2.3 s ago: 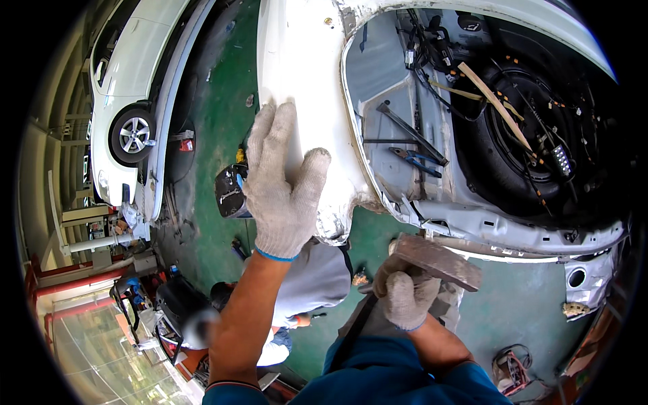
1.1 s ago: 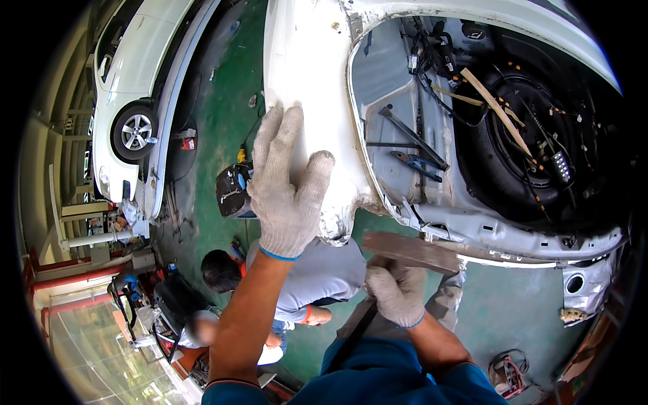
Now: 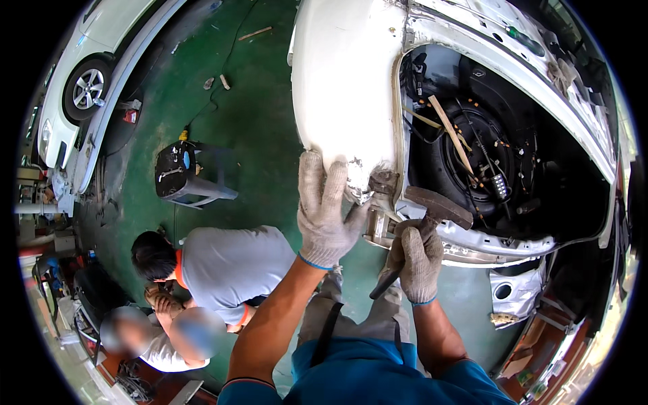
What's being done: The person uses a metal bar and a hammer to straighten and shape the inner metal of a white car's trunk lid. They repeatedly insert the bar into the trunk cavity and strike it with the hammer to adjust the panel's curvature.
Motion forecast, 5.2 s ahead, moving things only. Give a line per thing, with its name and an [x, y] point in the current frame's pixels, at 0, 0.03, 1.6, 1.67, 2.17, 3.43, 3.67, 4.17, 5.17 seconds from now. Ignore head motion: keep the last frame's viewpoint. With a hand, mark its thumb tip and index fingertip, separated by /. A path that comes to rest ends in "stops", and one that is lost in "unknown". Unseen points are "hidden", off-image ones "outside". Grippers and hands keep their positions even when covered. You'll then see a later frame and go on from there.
steel hammer: [429, 221] [429, 224] [363, 276] [368, 275] [442, 265] [470, 235] [469, 226] [486, 213] [474, 223]
flat metal chisel bar: [356, 145] [356, 145] [356, 145] [356, 145] [356, 145] [404, 115] [470, 187] [397, 240] [401, 246]
left hand: [361, 194]/[336, 154] [356, 197]/[332, 157] [319, 193]/[310, 147] [313, 179]/[303, 139] [416, 182]/[410, 178] [402, 118]/[393, 117] [480, 184]/[471, 174] [398, 240]/[396, 225] [401, 252]/[402, 229]
right hand: [408, 229]/[398, 231] [408, 232]/[398, 233] [371, 290]/[373, 271] [374, 289]/[376, 270] [439, 273]/[439, 267] [461, 230]/[461, 229] [459, 225]/[459, 228] [477, 227]/[476, 226] [470, 242]/[472, 237]

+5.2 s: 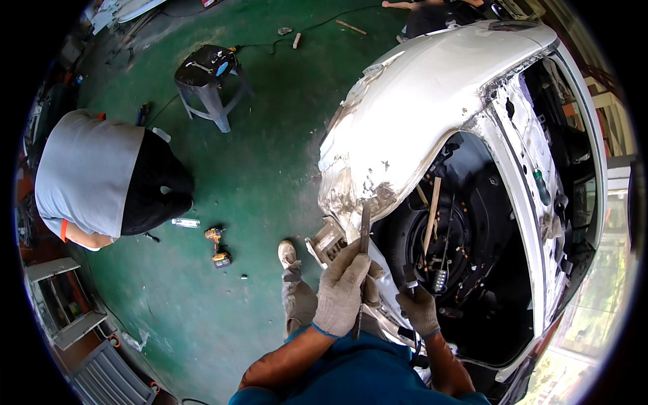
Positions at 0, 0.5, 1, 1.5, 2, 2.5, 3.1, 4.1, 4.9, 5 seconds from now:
steel hammer: [411, 285] [410, 287] [436, 276] [394, 257] [396, 259] [374, 252] [361, 241] [378, 251] [370, 236] [367, 242]
flat metal chisel bar: [362, 253] [355, 249] [357, 246] [354, 248] [350, 239] [355, 234] [354, 206] hidden [308, 263] [306, 262]
left hand: [361, 256]/[369, 242] [358, 256]/[362, 239] [367, 252]/[371, 238] [368, 260]/[373, 245] [365, 252]/[373, 241] [371, 258]/[373, 244] [375, 254]/[380, 257] [374, 264]/[380, 259] [317, 263]/[324, 269] [317, 261]/[322, 272]
right hand: [399, 297]/[402, 295] [399, 300]/[402, 299] [414, 297]/[421, 272] [400, 277]/[404, 245] [400, 277]/[405, 246] [376, 268]/[385, 242] [366, 257]/[376, 237] [382, 267]/[402, 257] [379, 252]/[398, 241] [376, 260]/[397, 250]

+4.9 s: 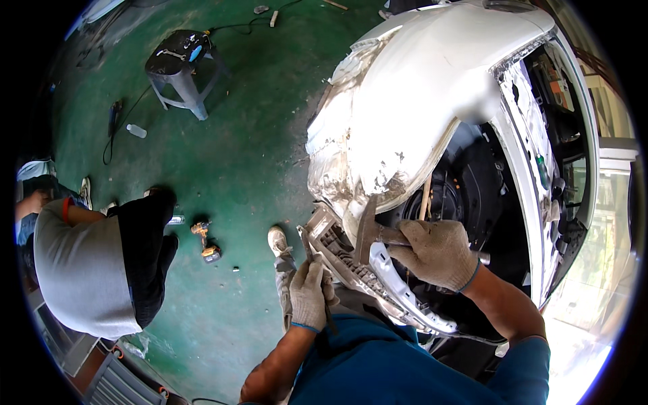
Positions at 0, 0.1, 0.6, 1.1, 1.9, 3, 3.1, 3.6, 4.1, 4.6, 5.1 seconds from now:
steel hammer: [379, 233] [376, 239] [371, 247] [373, 243] [365, 278] [372, 235] [359, 265] [361, 295] [361, 321] [357, 276] [350, 243]
flat metal chisel bar: [312, 265] [310, 265] [306, 272] [308, 269] [306, 272] [302, 275] [303, 276] [291, 287] [315, 186] [419, 125] [361, 157]
left hand: [318, 260]/[325, 265] [318, 259]/[324, 269] [313, 265]/[317, 275] [314, 265]/[321, 275] [312, 267]/[318, 278] [308, 269]/[314, 278] [307, 269]/[312, 278] [286, 268]/[289, 261] [341, 169]/[325, 155] [423, 127]/[427, 116] [355, 173]/[385, 157]
right hand: [390, 250]/[410, 236] [387, 259]/[409, 247] [382, 267]/[403, 251] [385, 260]/[407, 250] [380, 279]/[402, 262] [383, 254]/[405, 245] [379, 276]/[403, 260] [385, 314]/[386, 293] [373, 335]/[367, 313] [355, 292]/[349, 271] [340, 238]/[353, 226]

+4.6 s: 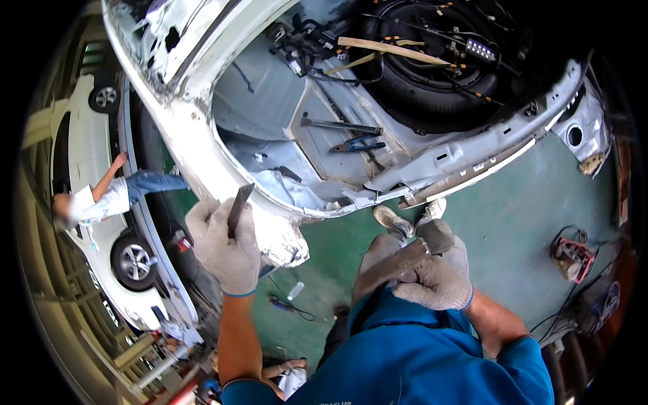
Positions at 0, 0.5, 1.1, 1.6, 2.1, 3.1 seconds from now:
steel hammer: [397, 268] [368, 253] [314, 263] [308, 249] [340, 273] [328, 268]
flat metal chisel bar: [237, 213] [265, 280] [252, 281] [251, 278] [250, 281] [250, 284]
left hand: [238, 207]/[228, 201] [284, 269]/[271, 242] [269, 255]/[267, 237] stops
right hand: [398, 291]/[392, 268] [350, 273]/[352, 246] [296, 273]/[300, 253] [294, 264]/[300, 243] [312, 280]/[320, 253] [308, 280]/[308, 266]

